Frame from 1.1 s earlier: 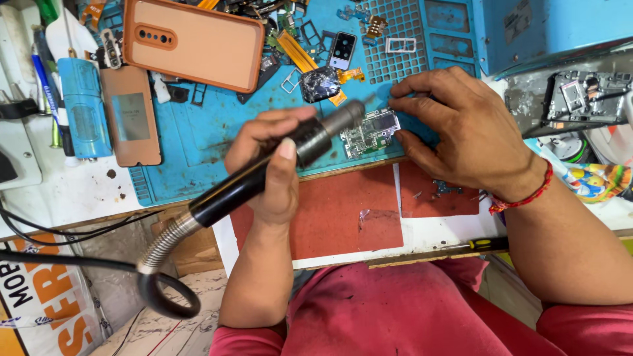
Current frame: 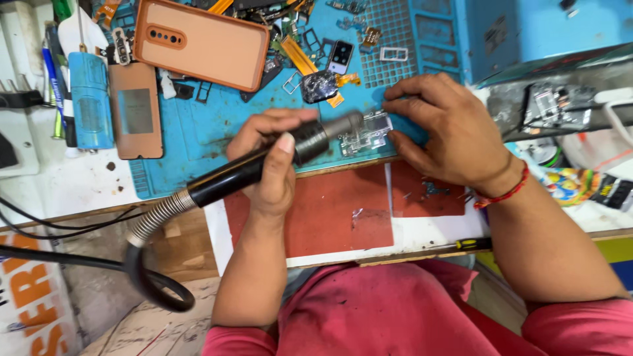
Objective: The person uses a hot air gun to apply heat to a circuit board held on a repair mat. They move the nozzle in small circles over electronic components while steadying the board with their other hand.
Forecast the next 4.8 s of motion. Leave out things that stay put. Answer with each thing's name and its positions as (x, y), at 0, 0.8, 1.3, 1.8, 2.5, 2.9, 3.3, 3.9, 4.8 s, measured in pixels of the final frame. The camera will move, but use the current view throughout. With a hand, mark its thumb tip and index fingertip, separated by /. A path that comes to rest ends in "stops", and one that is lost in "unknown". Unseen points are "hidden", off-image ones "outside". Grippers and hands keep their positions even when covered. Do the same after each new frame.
black hot air gun: (263, 165) (269, 155) (274, 166) (282, 169) (266, 158) (274, 161) (267, 155) (265, 155) (269, 159)
left hand: (291, 139)/(298, 124) (291, 139)/(294, 123) (296, 146)/(300, 131) (306, 153)/(308, 135) (288, 138)/(293, 123) (295, 143)/(299, 129) (295, 138)/(297, 122) (283, 135)/(288, 119) (287, 142)/(292, 126)

